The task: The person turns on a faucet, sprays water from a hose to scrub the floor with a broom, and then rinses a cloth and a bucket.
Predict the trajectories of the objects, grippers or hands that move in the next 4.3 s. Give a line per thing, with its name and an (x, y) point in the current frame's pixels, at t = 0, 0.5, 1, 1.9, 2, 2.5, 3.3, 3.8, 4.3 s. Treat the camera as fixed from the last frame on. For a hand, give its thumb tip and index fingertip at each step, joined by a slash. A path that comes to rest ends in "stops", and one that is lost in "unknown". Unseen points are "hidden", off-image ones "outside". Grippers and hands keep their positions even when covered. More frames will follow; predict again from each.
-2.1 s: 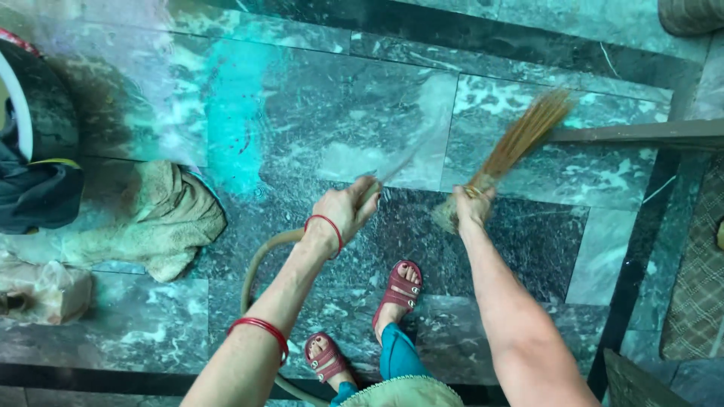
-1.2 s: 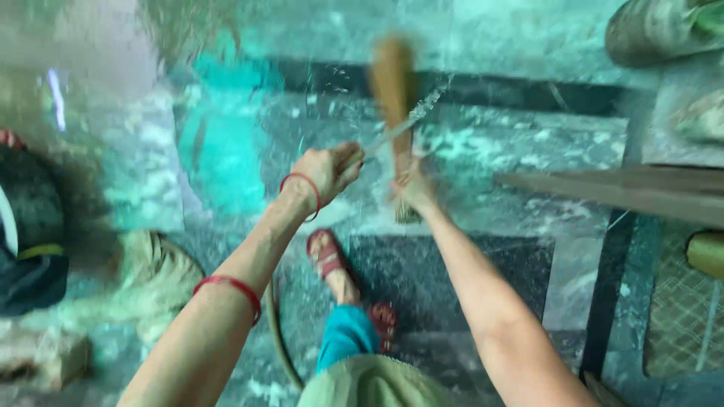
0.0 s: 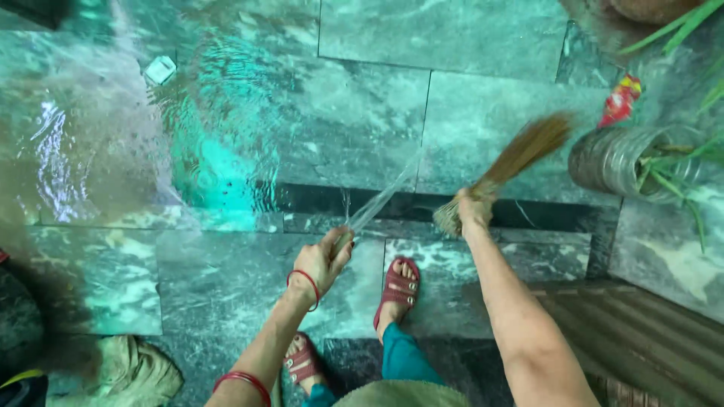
straw hand broom: (506, 167) (558, 135) (447, 119) (317, 107) (267, 120) (426, 17) outside outside outside
rubber water hose: (337, 244) (348, 229) (297, 226) (230, 289) (259, 189) (278, 142) (248, 205) (211, 204) (200, 209)
left hand: (349, 247)/(345, 230) (360, 233)/(353, 218) (306, 222)/(297, 213) (271, 201)/(261, 190) (265, 188)/(258, 181) (290, 135)/(284, 126) (289, 111)/(285, 108) (214, 98)/(205, 96) (207, 91)/(196, 87)
right hand: (462, 189)/(486, 191) (527, 164)/(536, 161) (416, 192)/(445, 161) (323, 151)/(349, 114) (321, 166)/(323, 122) (391, 62)/(399, 66) (328, 68)/(343, 45) (255, 50)/outside (234, 5)/outside

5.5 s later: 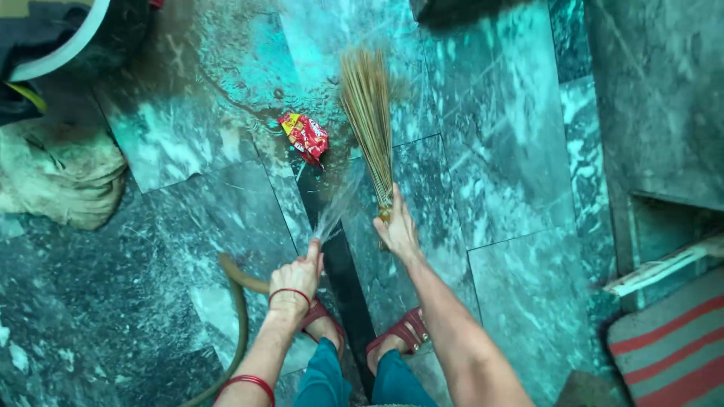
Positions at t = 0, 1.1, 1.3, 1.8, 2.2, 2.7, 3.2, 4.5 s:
straw hand broom: (374, 141) (400, 127) (387, 166) (403, 7) (397, 261) (398, 27) (299, 246) (250, 181)
rubber water hose: (234, 277) (281, 268) (280, 275) (295, 274) (310, 314) (323, 318) (303, 326) (179, 362)
red and yellow wrapper: (304, 137) (304, 137) (313, 106) hidden hidden hidden hidden outside
left hand: (321, 258)/(314, 244) (390, 261)/(381, 247) (388, 271)/(375, 262) (404, 258)/(392, 256) (435, 296)/(421, 291) (417, 271)/(406, 275) (348, 248)/(338, 250) (219, 198)/(215, 195)
right hand: (377, 220)/(400, 182) (413, 196)/(435, 160) (439, 226)/(447, 179) (410, 60)/(425, 37) (456, 223)/(431, 218) (409, 86)/(424, 55) (357, 223)/(337, 212) (285, 200)/(287, 170)

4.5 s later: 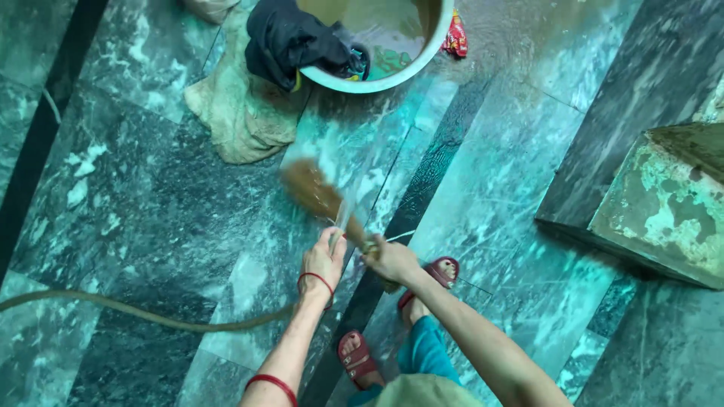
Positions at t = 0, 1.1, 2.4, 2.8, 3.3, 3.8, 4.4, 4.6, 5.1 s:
straw hand broom: (337, 215) (467, 198) (482, 147) (457, 88) (498, 116) stops
rubber water hose: (232, 326) (317, 244) (296, 133) (295, 140) (264, 105) (244, 123) (214, 123) (206, 120) (237, 117)
black garment with yellow stripes: (296, 45) (296, 45) (296, 45) (296, 45) (296, 45) (296, 45) (277, 56) (311, 41) (358, 39)
left hand: (341, 238)/(335, 230) (415, 232)/(405, 229) (408, 109)/(401, 111) (390, 116)/(384, 115) (371, 89)/(371, 91) (387, 90)/(381, 91) (304, 71)/(305, 79) (306, 65)/(306, 74) (337, 44)/(335, 51)
right hand: (362, 259)/(375, 237) (515, 248)/(523, 231) (469, 126)/(461, 136) (454, 83)/(449, 99) (435, 104)/(436, 105) (375, 98)/(378, 106) (294, 57)/(294, 61) (367, 23)/(355, 22) (371, 20)/outside

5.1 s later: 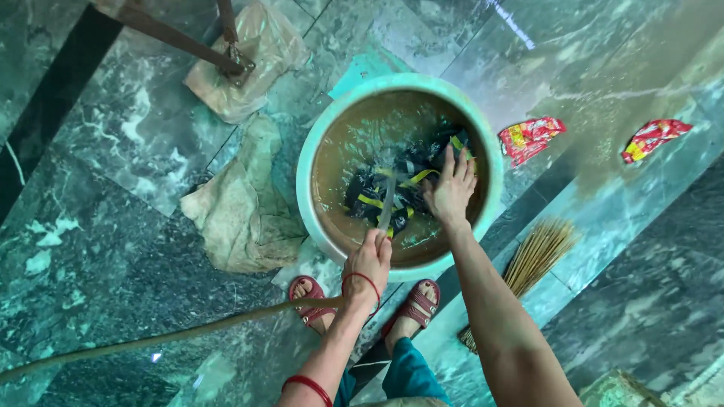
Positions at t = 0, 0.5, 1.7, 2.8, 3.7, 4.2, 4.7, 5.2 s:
rubber water hose: (260, 313) (297, 271) (227, 374) (276, 283) (326, 294) (333, 262) outside outside
black garment with yellow stripes: (405, 187) (427, 178) (636, 333) (356, 181) (355, 205) (363, 182) (460, 264) (571, 283)
left hand: (386, 240)/(381, 233) (395, 224)/(392, 225) (369, 249)/(356, 238) (386, 215)/(376, 208) (348, 218)/(354, 223) (362, 208)/(353, 218) (391, 234)/(376, 183) (591, 333)/(583, 252)
right hand: (426, 184)/(447, 149) (397, 199)/(399, 192) (623, 294)/(640, 290) (387, 194)/(384, 168) (357, 220)/(356, 186) (378, 187)/(375, 166) (487, 285)/(492, 242) (657, 296)/(675, 235)

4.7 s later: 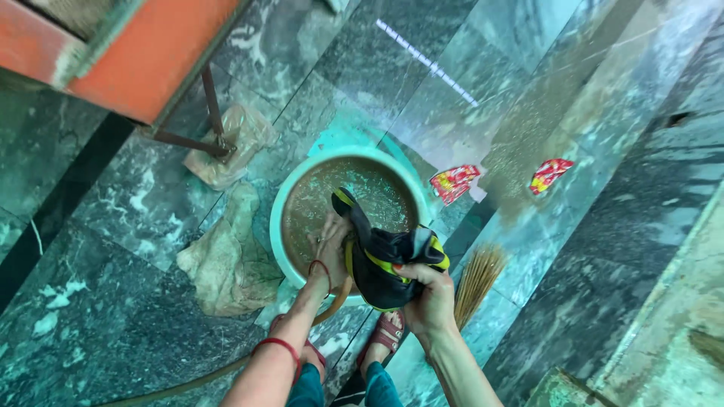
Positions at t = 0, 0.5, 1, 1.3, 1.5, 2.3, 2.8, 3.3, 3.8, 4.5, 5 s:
black garment with yellow stripes: (387, 260) (409, 238) (492, 254) (466, 234) (435, 238) (428, 234) (446, 209) (370, 121) (560, 73) (578, 56) (520, 69)
left hand: (355, 258)/(340, 221) (432, 272)/(418, 230) (645, 275)/(587, 152) (685, 378)/(572, 179) (586, 317)/(524, 221) (584, 282)/(512, 186) (625, 273)/(540, 168) (562, 148)/(484, 106) unknown
right hand: (400, 268)/(402, 243) (491, 261)/(511, 228) (698, 389)/(685, 256) (602, 194)/(666, 116) (544, 184)/(567, 131) (574, 179)/(593, 140) outside/(606, 48) outside (540, 337)/(553, 201) (585, 374)/(545, 251) (499, 347)/(488, 237)

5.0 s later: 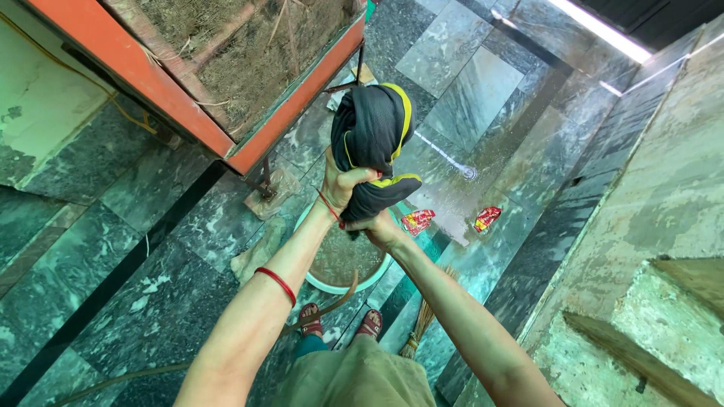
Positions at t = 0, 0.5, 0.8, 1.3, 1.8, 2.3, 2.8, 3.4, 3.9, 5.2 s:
rubber water hose: (330, 308) (330, 308) (330, 308) (330, 308) (330, 308) (330, 308) (330, 308) (330, 308) (330, 308) (300, 326)
black garment with yellow stripes: (373, 153) (337, 134) (355, 158) (447, 226) (528, 231) (681, 224) outside outside outside hidden
left hand: (371, 171)/(378, 162) (337, 131)/(333, 119) (344, 140)/(326, 125) (461, 230)/(464, 208) (568, 200)/(564, 194) outside (656, 222)/(653, 214) (580, 220)/(587, 205) (451, 215)/(457, 198) (282, 284)/(278, 271)
right hand: (345, 227)/(344, 197) (342, 213)/(347, 170) (375, 174)/(394, 157) (493, 190)/(518, 185) (630, 248)/(654, 227) outside outside (603, 221)/(615, 209) (462, 211)/(468, 197) (352, 281)/(355, 267)

